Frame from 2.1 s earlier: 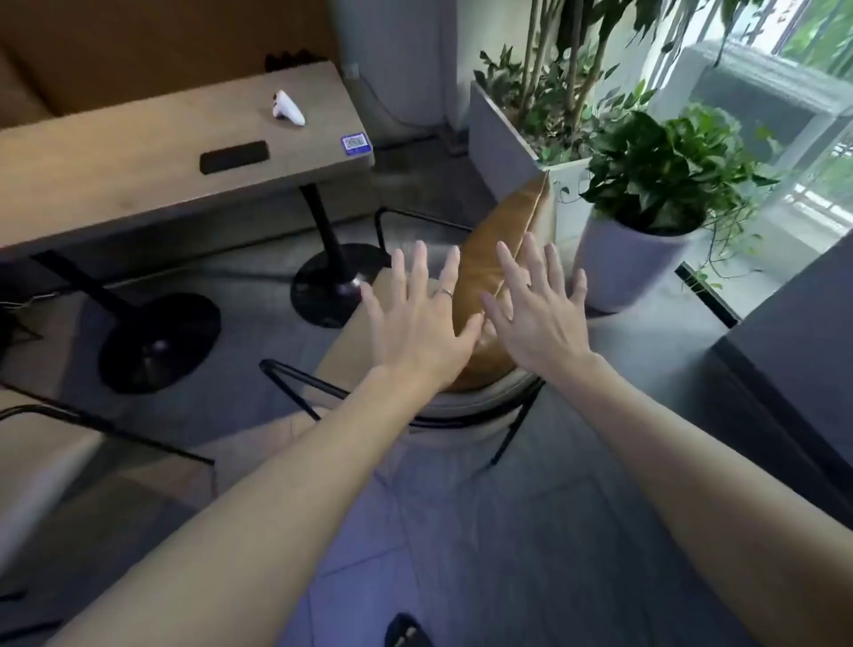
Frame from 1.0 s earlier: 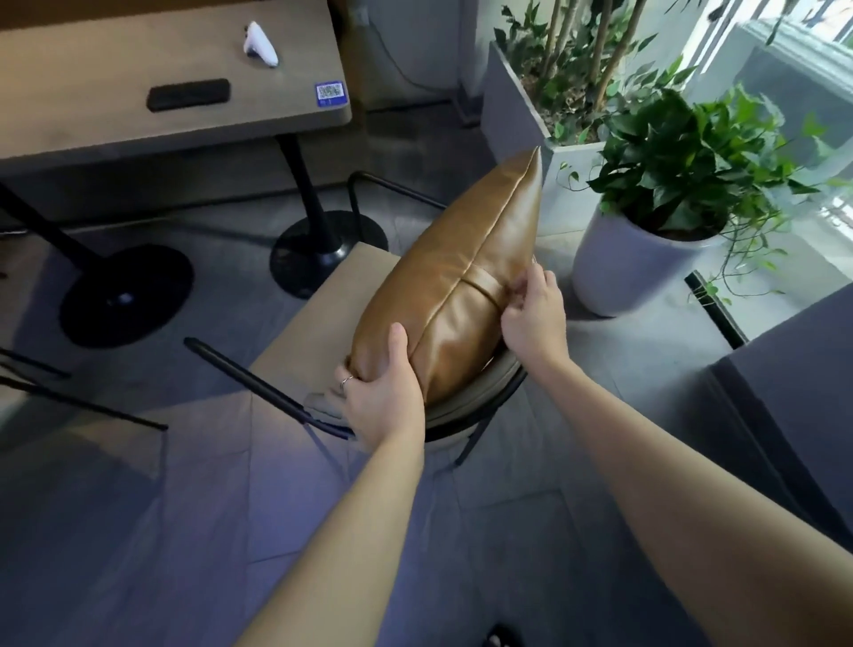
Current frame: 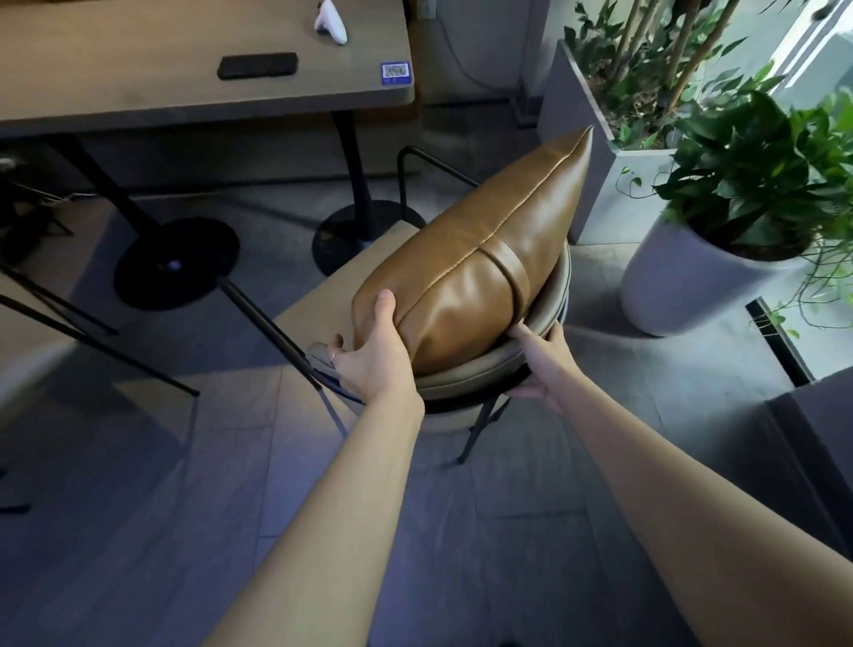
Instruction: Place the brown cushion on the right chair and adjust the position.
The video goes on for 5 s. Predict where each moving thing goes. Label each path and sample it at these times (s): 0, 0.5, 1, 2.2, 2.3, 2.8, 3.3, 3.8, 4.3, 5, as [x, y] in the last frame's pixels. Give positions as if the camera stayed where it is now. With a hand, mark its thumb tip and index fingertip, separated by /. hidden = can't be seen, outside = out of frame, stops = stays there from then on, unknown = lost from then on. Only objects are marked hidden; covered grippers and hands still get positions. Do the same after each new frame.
brown leather cushion: [477, 256] [403, 236] [378, 228] [307, 207] [311, 208] [300, 199] [281, 179] [281, 168] [262, 167] [256, 185]
beige chair with black metal frame: [420, 340] [384, 322] [365, 308] [319, 287] [323, 288] [320, 281] [302, 261] [306, 253] [315, 256] [314, 271]
left hand: [385, 286]/[345, 328] [304, 245]/[280, 279] [278, 237]/[255, 265] [182, 180]/[167, 227] [183, 196]/[193, 260] [179, 186]/[206, 239] [165, 152]/[194, 198] [237, 152]/[188, 80] [395, 163]/[373, 107] [392, 166]/[372, 128]
right hand: [504, 329]/[523, 321] [425, 302]/[473, 299] [400, 296]/[448, 296] [318, 278]/[375, 287] [339, 276]/[398, 285] [310, 259]/[390, 278] [273, 224]/[368, 264] [326, 237]/[376, 253] [362, 212]/[400, 224] [361, 228]/[417, 230]

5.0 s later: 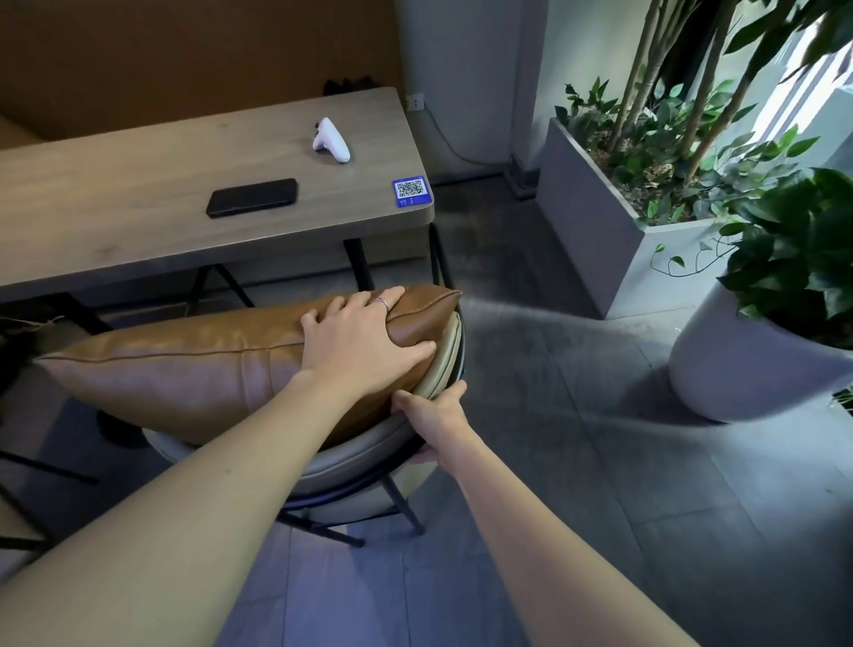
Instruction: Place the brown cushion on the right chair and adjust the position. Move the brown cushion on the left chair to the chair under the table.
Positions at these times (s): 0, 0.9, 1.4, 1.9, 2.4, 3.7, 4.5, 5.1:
brown leather cushion: [253, 367] [247, 368] [250, 369] [254, 365] [325, 350] [255, 410] stops
beige chair with black metal frame: [333, 454] [334, 453] [332, 456] [336, 452] [340, 442] [235, 440] stops
beige chair with black metal frame: [20, 514] [20, 514] [20, 514] [20, 514] [20, 514] [20, 514] outside outside
left hand: [434, 333]/[399, 280] [436, 330]/[399, 276] [436, 332]/[399, 278] [427, 350]/[394, 284] [46, 422]/[38, 351] unknown
right hand: [394, 402]/[460, 381] [400, 401]/[473, 380] [400, 403]/[471, 383] [386, 405]/[439, 392] [173, 468]/[221, 446] unknown

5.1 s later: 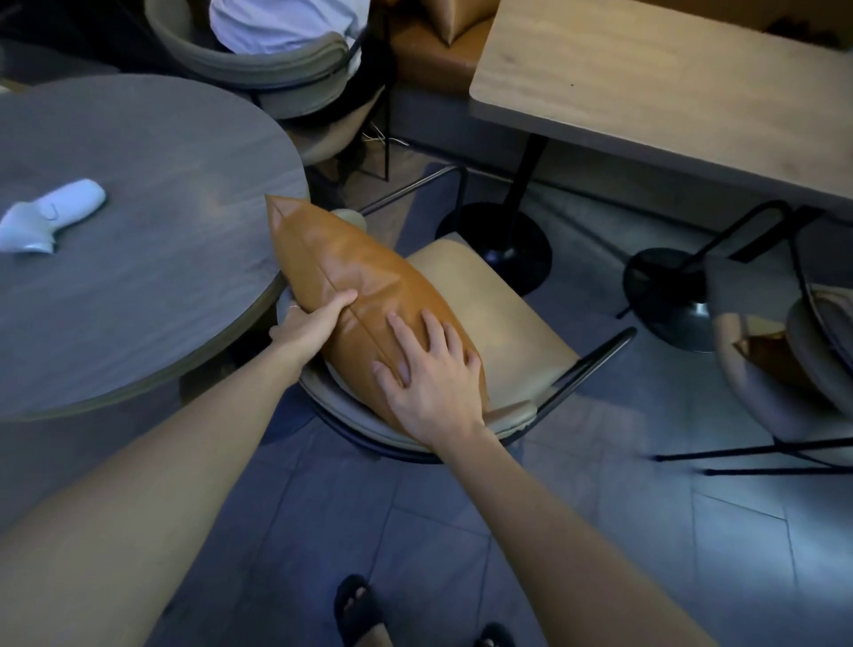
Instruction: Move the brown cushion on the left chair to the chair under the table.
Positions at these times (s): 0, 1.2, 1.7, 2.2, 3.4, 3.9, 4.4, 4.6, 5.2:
brown leather cushion: [373, 313] [403, 320] [448, 330] [504, 316] [547, 286] [568, 285] [586, 284] [602, 286] [620, 284]
beige chair with black metal frame: [446, 360] [478, 370] [513, 386] [546, 375] [530, 317] [523, 323] [529, 317] [527, 315] [523, 320]
left hand: [355, 287]/[300, 305] [401, 309]/[343, 324] [473, 328]/[400, 349] [539, 305]/[452, 334] [507, 212]/[450, 231] [502, 225]/[456, 237] [495, 233]/[461, 244] [492, 234]/[455, 240] [484, 235]/[448, 239]
right hand: [376, 360]/[393, 312] [517, 400]/[568, 398] [611, 401]/[601, 398] [669, 356]/[660, 350] [567, 317]/[619, 331] [579, 325]/[612, 335] [476, 321]/[483, 306] [458, 321]/[469, 297] [456, 303]/[470, 284]

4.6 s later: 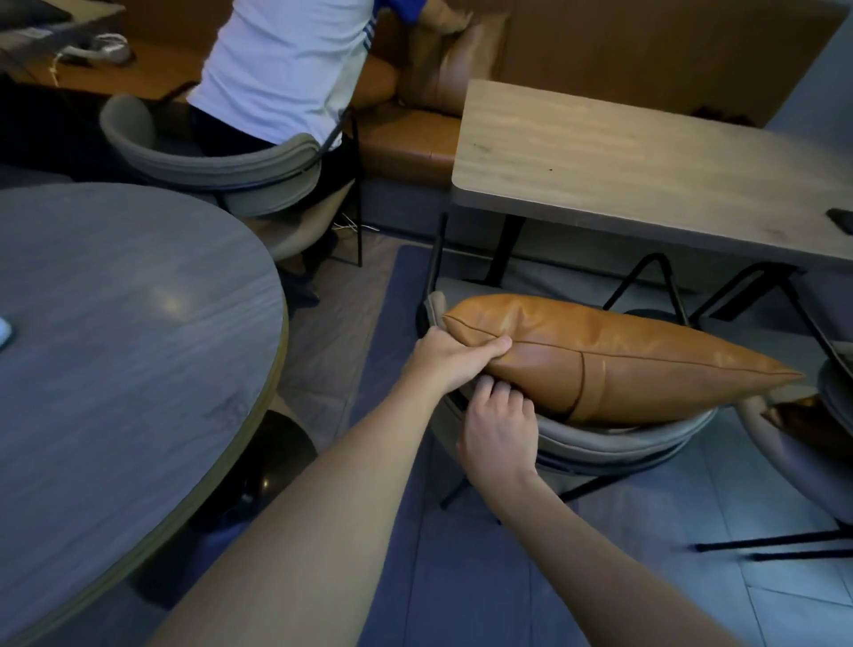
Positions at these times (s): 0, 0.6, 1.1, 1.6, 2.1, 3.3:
left hand: [514, 335]/[463, 339] [504, 335]/[453, 338] [505, 337]/[458, 347] [507, 338]/[463, 356] [505, 339]/[451, 314] [516, 341]/[468, 331]
right hand: [478, 437]/[489, 407] [471, 412]/[487, 390] [471, 411]/[488, 389] [472, 416]/[484, 388] [480, 436]/[488, 390] [480, 426]/[494, 381]

